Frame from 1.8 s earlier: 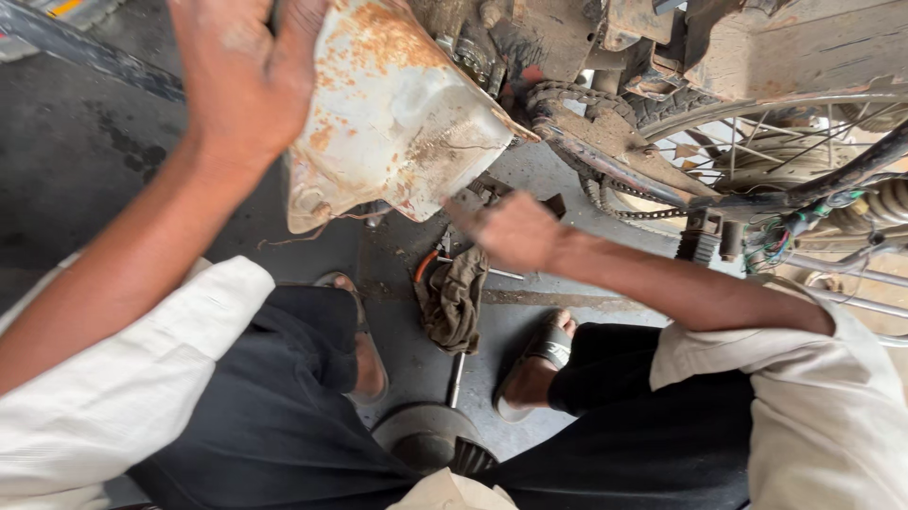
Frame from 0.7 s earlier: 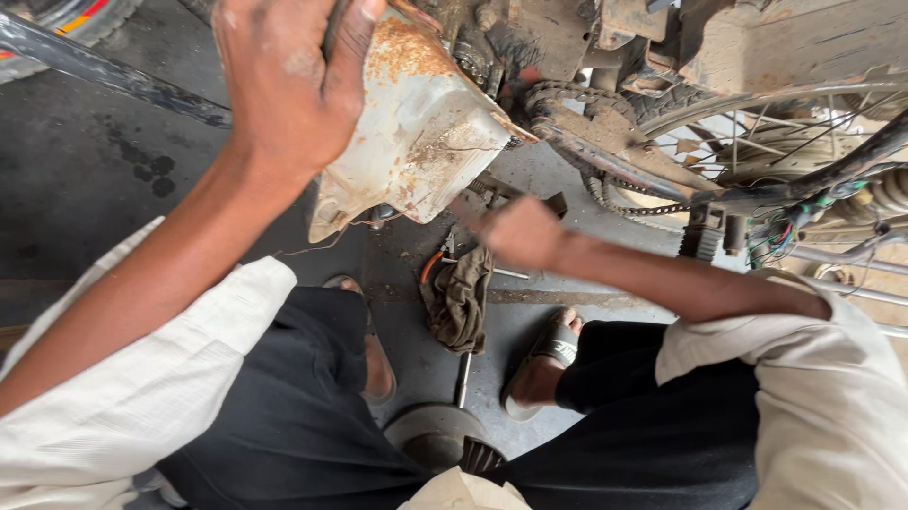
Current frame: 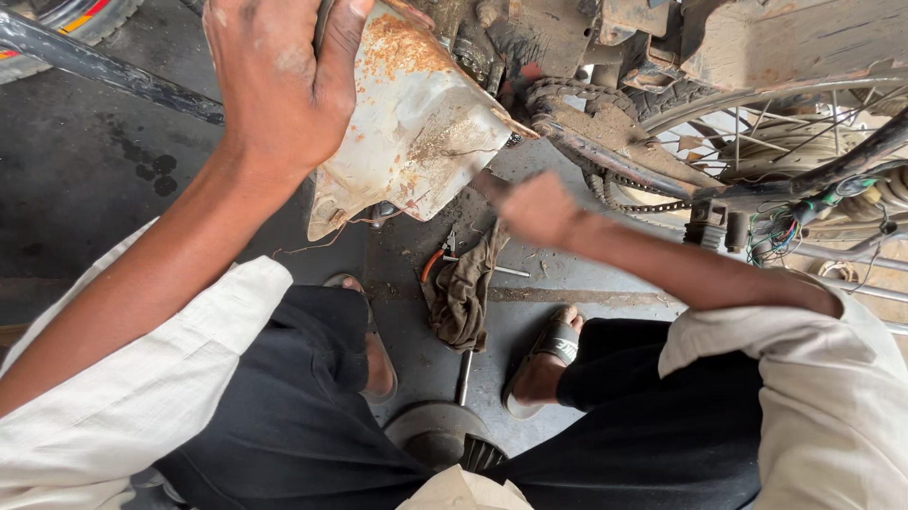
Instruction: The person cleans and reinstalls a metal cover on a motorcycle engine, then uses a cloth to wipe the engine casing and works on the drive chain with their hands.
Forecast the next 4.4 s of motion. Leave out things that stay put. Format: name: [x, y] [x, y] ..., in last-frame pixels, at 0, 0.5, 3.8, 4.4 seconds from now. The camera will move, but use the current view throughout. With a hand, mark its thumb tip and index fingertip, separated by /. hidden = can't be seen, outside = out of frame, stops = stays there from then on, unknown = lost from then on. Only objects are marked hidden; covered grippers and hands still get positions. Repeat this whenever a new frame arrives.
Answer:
right hand: [518, 203]/[471, 155] [519, 201]/[475, 146] [500, 209]/[464, 150] [503, 203]/[454, 155]

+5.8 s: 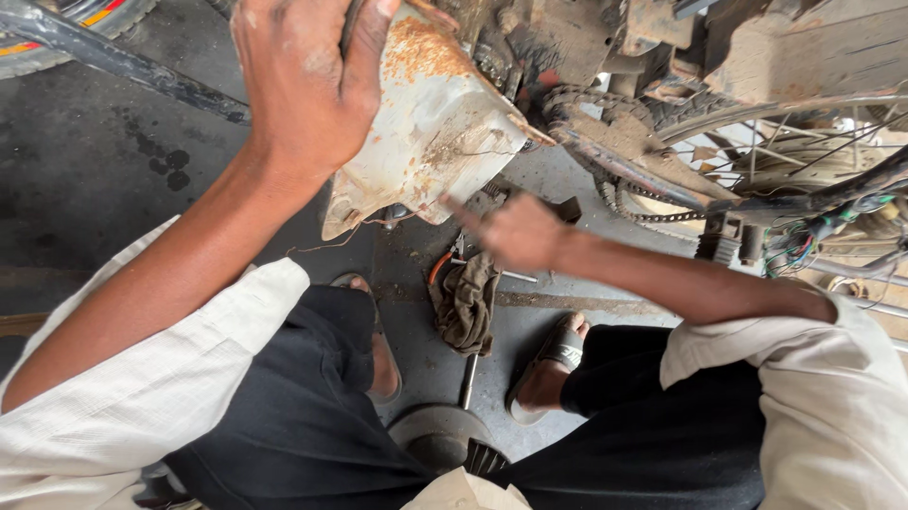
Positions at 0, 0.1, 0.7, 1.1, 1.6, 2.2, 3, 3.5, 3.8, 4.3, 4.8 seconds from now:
rusty white metal cover: [426, 125] [424, 125] [419, 124] [419, 124] [425, 121] [420, 123] [429, 125] [434, 116] [429, 124] [415, 125] [409, 116]
thin metal scraper blade: [457, 210] [498, 166] [448, 215] [450, 214] [501, 155] [447, 214] [454, 206] [504, 153] [487, 175] [479, 176] [465, 147]
left hand: [372, 2]/[374, 1] [370, 11]/[375, 6] outside/[351, 11] outside/[360, 2] [370, 7]/outside outside outside outside outside outside [348, 7]/outside
right hand: [508, 227]/[456, 179] [522, 202]/[481, 144] [500, 241]/[452, 191] [505, 231]/[449, 180] [510, 194]/[478, 132] [493, 228]/[436, 177] [499, 227]/[445, 171] [518, 197]/[475, 146] [513, 201]/[466, 156] [504, 202]/[459, 159] [500, 171]/[448, 130]

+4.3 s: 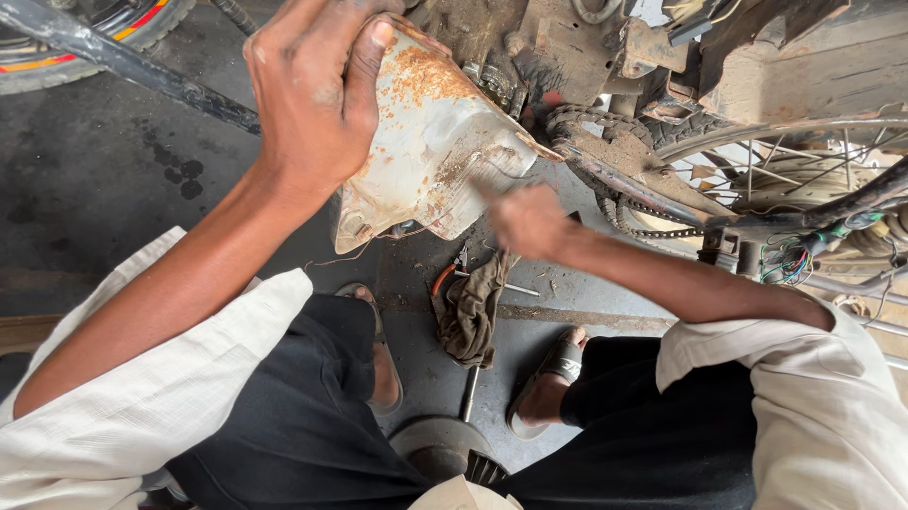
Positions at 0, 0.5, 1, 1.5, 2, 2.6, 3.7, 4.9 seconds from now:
rusty white metal cover: [430, 142] [425, 133] [422, 138] [411, 144] [407, 147] [414, 151] [423, 144] [428, 148]
thin metal scraper blade: [488, 188] [475, 160] [469, 166] [486, 164] [455, 184] [481, 172] [468, 189] [491, 191]
left hand: [386, 24]/[391, 7] [371, 32]/[371, 23] [389, 42]/[371, 14] [408, 81]/[385, 50] [413, 74]/[390, 51] [415, 68]/[393, 46] [444, 55]/[429, 41] [466, 58]/[457, 40]
right hand: [512, 214]/[469, 172] [509, 184]/[458, 144] [486, 189]/[457, 148] [484, 186]/[469, 157] [472, 196]/[455, 174] [483, 189]/[467, 165] [471, 191]/[466, 170] [472, 193]/[471, 179]

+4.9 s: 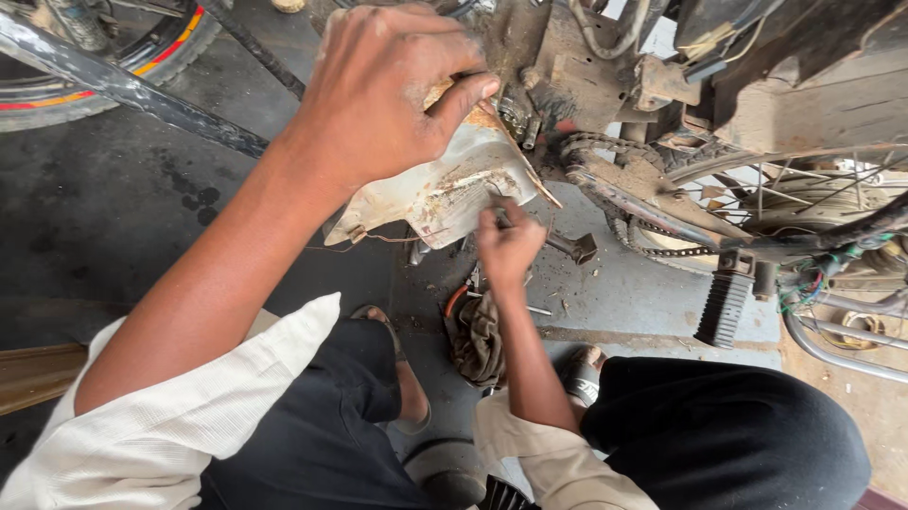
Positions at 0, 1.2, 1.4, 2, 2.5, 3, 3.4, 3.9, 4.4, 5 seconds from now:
thin metal scraper blade: [497, 207] [466, 210] [463, 227] [460, 227] [500, 195] [486, 202] [506, 196] [485, 228] [520, 221] [516, 212]
left hand: [476, 83]/[467, 66] [488, 88]/[475, 71] [483, 83]/[468, 64] [470, 76]/[453, 66] [466, 81]/[448, 67] [466, 78]/[452, 69] [464, 76]/[449, 69] [462, 75]/[449, 61] stops
right hand: [478, 210]/[476, 196] [462, 208]/[465, 194] [459, 215]/[460, 201] [459, 216]/[459, 201] [487, 191]/[487, 193] [486, 193]/[482, 183] [496, 191]/[493, 177] [481, 225]/[468, 216] [517, 217]/[502, 208] [516, 213]/[498, 210]

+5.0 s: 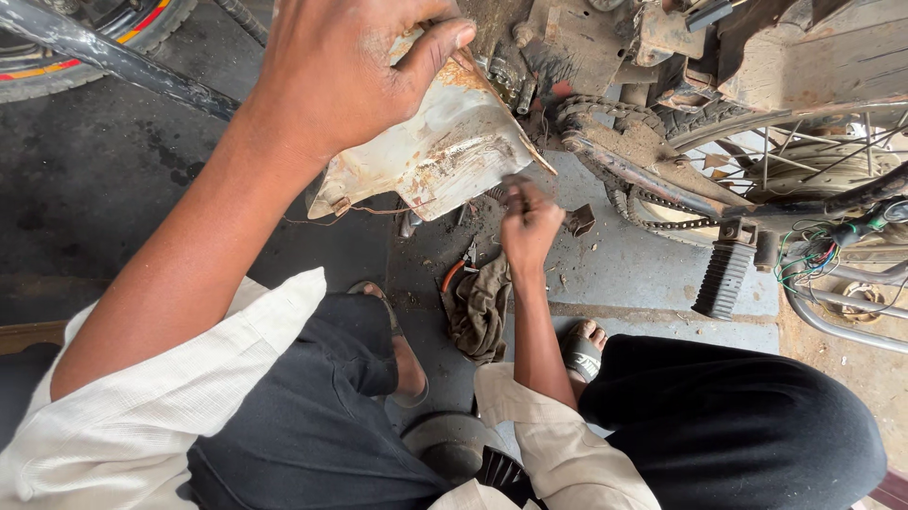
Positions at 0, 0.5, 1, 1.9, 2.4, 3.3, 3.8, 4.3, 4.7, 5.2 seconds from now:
thin metal scraper blade: [515, 193] [502, 188] [505, 195] [488, 200] [496, 184] [491, 186] [469, 188] [503, 169] [516, 188] [493, 193]
right hand: [515, 193]/[497, 190] [505, 211]/[482, 212] [500, 205]/[477, 203] [485, 206]/[464, 204] [489, 203]/[466, 203] [489, 201]/[462, 184] [479, 199]/[458, 189] [499, 184]/[503, 163] [512, 186]/[504, 189] [515, 190]/[500, 186]

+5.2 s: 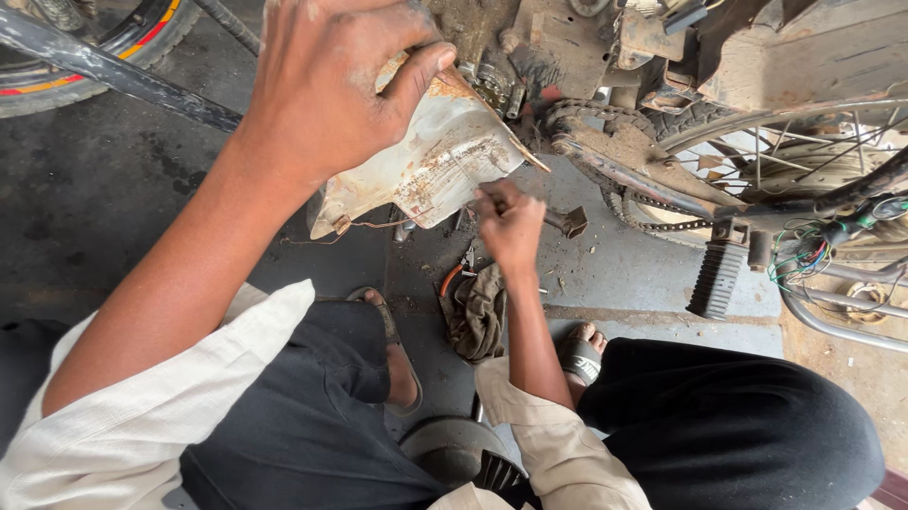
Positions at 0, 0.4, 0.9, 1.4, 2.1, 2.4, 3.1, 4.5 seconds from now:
thin metal scraper blade: [488, 195] [514, 192] [500, 184] [534, 186] [517, 182] [503, 189] [511, 180] [492, 178]
right hand: [510, 192]/[495, 189] [511, 191]/[500, 183] [506, 185]/[501, 182] [532, 190]/[525, 185] [509, 175]/[514, 173] [493, 183]/[499, 177] [508, 184]/[508, 192] [489, 181]/[485, 168]

